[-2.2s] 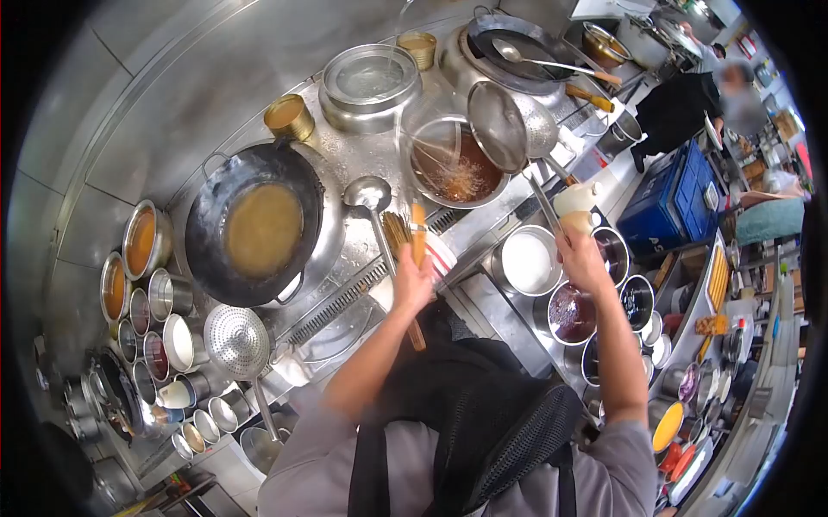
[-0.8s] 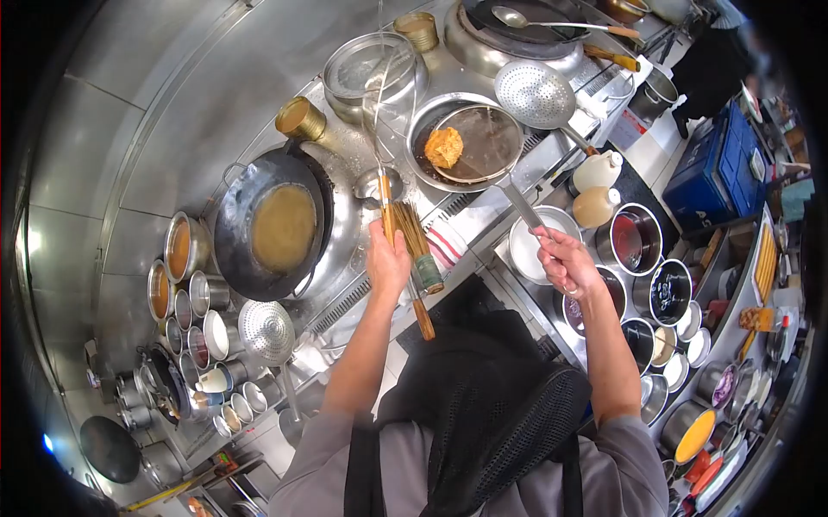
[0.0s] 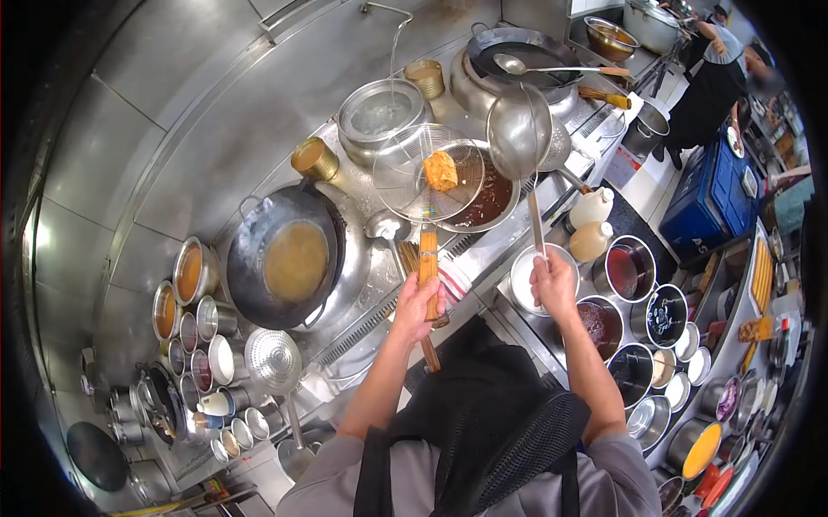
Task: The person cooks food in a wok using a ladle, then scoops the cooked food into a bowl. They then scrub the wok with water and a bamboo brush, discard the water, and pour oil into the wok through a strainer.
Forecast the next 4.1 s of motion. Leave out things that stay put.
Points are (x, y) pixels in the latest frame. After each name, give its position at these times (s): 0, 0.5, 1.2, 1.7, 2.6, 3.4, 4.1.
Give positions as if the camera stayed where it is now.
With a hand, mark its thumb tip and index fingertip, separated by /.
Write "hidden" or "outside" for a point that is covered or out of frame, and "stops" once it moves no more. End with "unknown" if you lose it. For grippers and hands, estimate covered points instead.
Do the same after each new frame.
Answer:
wire spider skimmer with wooden handle: (428, 177) (443, 162) (443, 189) (455, 191) (672, 477) outside outside
fine mesh strainer with metal handle: (519, 132) (466, 193) stops
golden fried chunk of food: (440, 169) (447, 161) (387, 205) (410, 208) (653, 508) outside outside
left hand: (435, 278)/(435, 277) (416, 276)/(427, 273) (402, 325)/(409, 322) (328, 339)/(344, 329) (479, 444)/(487, 431) outside outside
right hand: (535, 259)/(534, 252) (484, 284)/(481, 282) (399, 301)/(389, 304) (422, 284)/(416, 290) outside outside outside

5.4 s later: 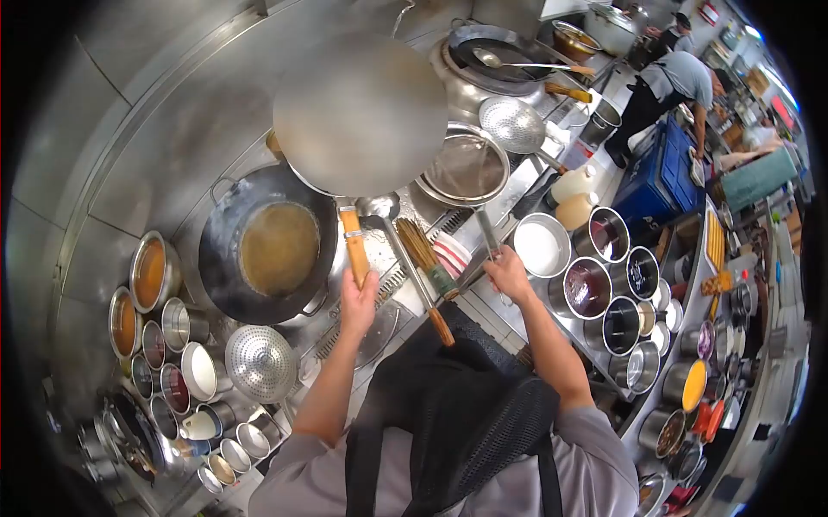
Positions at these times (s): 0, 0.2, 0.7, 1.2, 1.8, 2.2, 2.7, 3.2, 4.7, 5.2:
wire spider skimmer with wooden handle: (339, 191) (378, 203) (460, 169) (458, 161) stops
fine mesh strainer with metal handle: (464, 167) (483, 148) (461, 161) (456, 153) stops
long steel ladle with wooden grip: (404, 258) (404, 258) (404, 258) (404, 258) (401, 252) (389, 215) (390, 118) (387, 122) (403, 223) (403, 223)
bamboo wok brush: (426, 256) (426, 256) (426, 256) (426, 256) (426, 256) (426, 256) (426, 256) (426, 256) (418, 248) (406, 266)
folded white cloth: (310, 370) (310, 370) (310, 370) (310, 370) (301, 383) (309, 378) (309, 371) (309, 371) (298, 376) (272, 370)
left hand: (372, 273)/(367, 274) (406, 261)/(400, 260) (479, 256)/(474, 258) (309, 384)/(286, 390) (325, 388)/(309, 378) (327, 389)/(308, 379) (314, 380)/(287, 378) (268, 289)/(260, 286) (314, 373)/(299, 371) (274, 367)/(283, 349)
right hand: (487, 264)/(491, 257) (508, 262)/(512, 256) (494, 255)/(500, 250) (425, 294)/(421, 272) (420, 310)/(422, 277) (406, 266)/(411, 237) (392, 143)/(399, 139) (410, 123)/(412, 130) (423, 283)/(430, 251) (419, 284)/(409, 246)

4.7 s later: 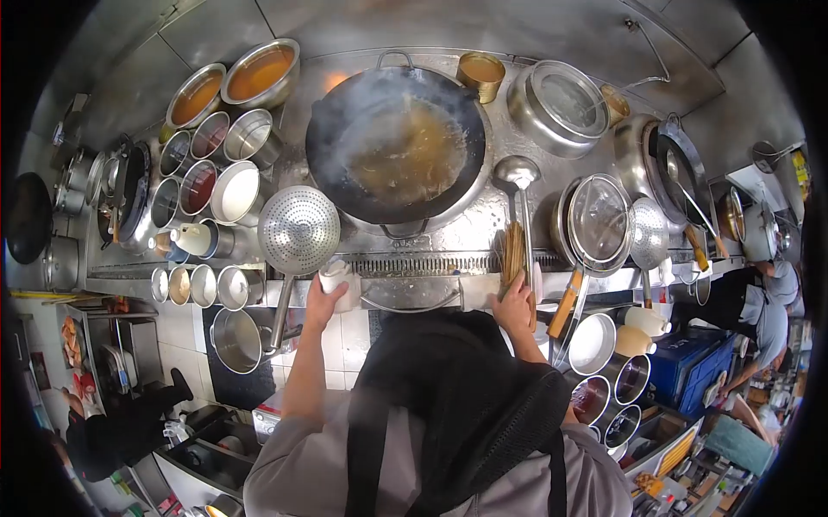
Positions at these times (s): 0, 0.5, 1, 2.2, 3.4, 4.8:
bamboo wok brush: (515, 261) (499, 270) (499, 211) (359, 155) (352, 130) (356, 150)
folded white cloth: (340, 283) (330, 267) (362, 240) (371, 225) stops
left hand: (347, 284)/(332, 269) (322, 254)/(341, 244) (360, 229)/(388, 232) (397, 228)/(393, 221) (393, 229)/(388, 224) (383, 229)/(383, 220)
right hand: (496, 292)/(523, 272) (499, 294)/(521, 261) (503, 249)/(521, 220) (360, 164)/(371, 149) (346, 135)/(350, 143) (363, 162)/(373, 153)

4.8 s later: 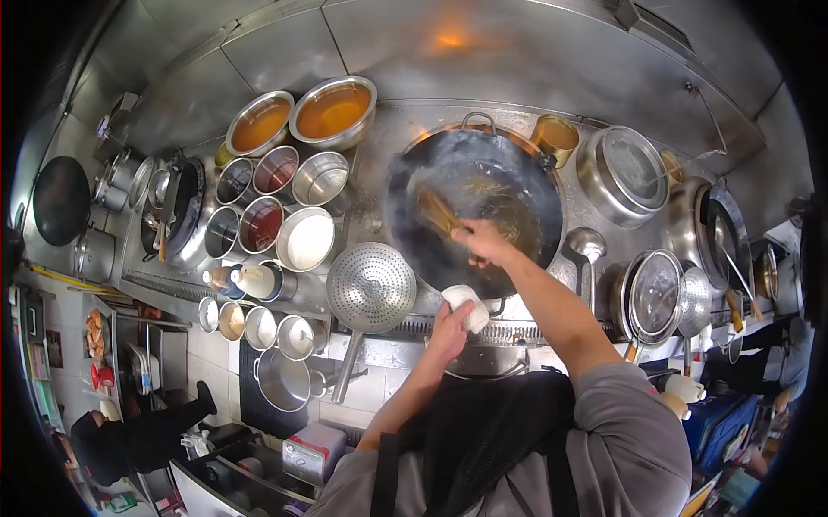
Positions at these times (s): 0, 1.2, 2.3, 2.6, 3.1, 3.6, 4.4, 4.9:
bamboo wok brush: (444, 217) (452, 201) (519, 204) (449, 206) (531, 225) (519, 211) (524, 228) (521, 211)
right hand: (455, 234)/(461, 223) (459, 217)/(466, 204) (526, 221)/(531, 200) (457, 224)/(463, 211) (542, 238)/(541, 220) (533, 231)/(533, 203) (540, 249)/(539, 229) (537, 234)/(537, 209)

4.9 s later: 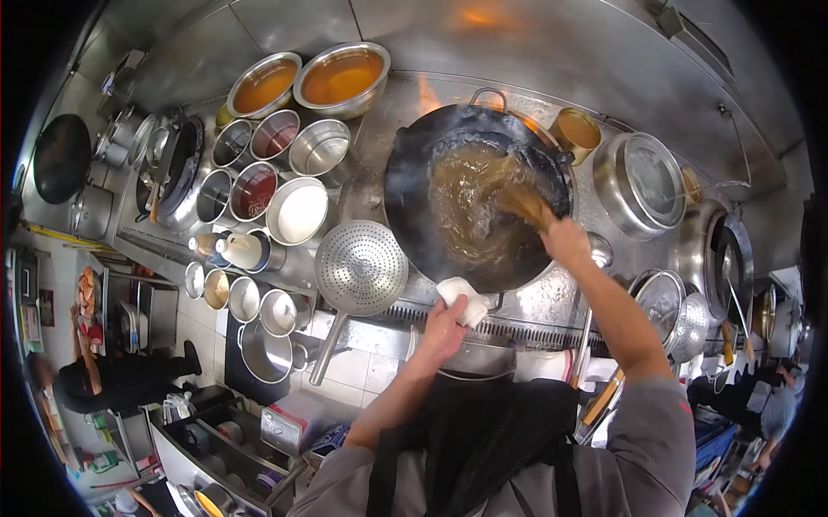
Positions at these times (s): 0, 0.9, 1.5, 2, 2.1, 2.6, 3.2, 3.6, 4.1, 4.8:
bamboo wok brush: (530, 208) (511, 288) (423, 192) (497, 274) (539, 247) (472, 244) (467, 195) (515, 266) (524, 241) (483, 268)
left hand: (461, 297)/(464, 289) (479, 301)/(476, 285) (475, 297)/(471, 293) (473, 298)/(472, 289) (474, 300)/(475, 291) (474, 301)/(470, 288) (472, 299)/(469, 287) (468, 301)/(467, 292) stops
right hand: (544, 235)/(548, 208) (537, 303)/(537, 283) (421, 194)/(431, 195) (521, 296)/(524, 272) (560, 266)/(561, 243) (486, 277)/(494, 250) (470, 223)/(482, 206) (544, 274)/(537, 255) (538, 275)/(542, 243) (509, 293)/(505, 265)

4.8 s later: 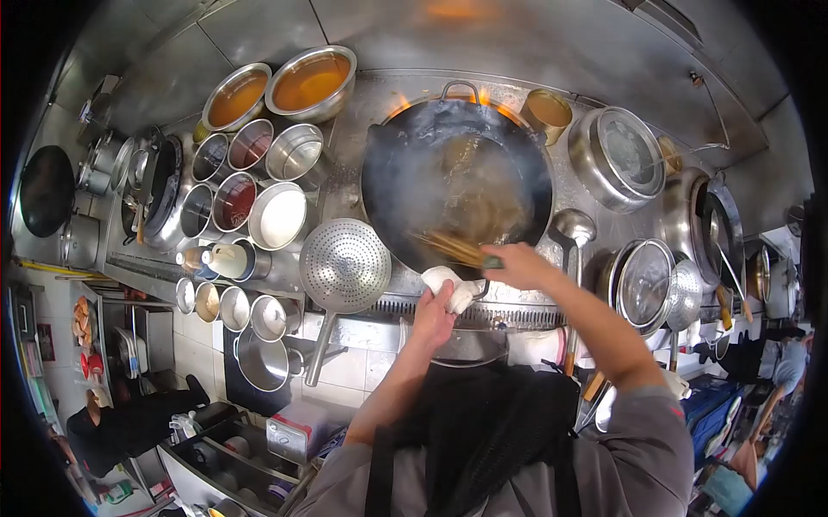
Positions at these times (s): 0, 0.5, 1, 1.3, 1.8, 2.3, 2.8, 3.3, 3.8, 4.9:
bamboo wok brush: (462, 252) (487, 234) (426, 194) (498, 252) (563, 320) (572, 327) (522, 257) (530, 242) (578, 254) (557, 330)
folded white cloth: (448, 287) (448, 287) (447, 287) (448, 287) (449, 287) (446, 304) (477, 321) (491, 314) (496, 317) (444, 287)
black two-handled wok: (457, 190) (454, 190) (457, 190) (461, 192) (468, 198) (467, 209) (494, 219) (531, 206) (562, 204) (479, 199)
left hand: (448, 283)/(451, 276) (447, 283)/(449, 275) (447, 283)/(448, 276) (447, 283)/(450, 278) (462, 286)/(461, 278) (455, 304)/(450, 293) (489, 319)/(483, 307) (501, 320)/(481, 302) (505, 320)/(489, 298) (453, 280)/(451, 276)
right hand: (490, 274)/(484, 247) (505, 263)/(506, 238) (439, 219)/(440, 200) (522, 272)/(517, 245) (556, 357)/(582, 333) (569, 357)/(575, 337) (524, 282)/(523, 256) (535, 267)/(527, 243) (591, 277)/(567, 248) (548, 360)/(577, 332)

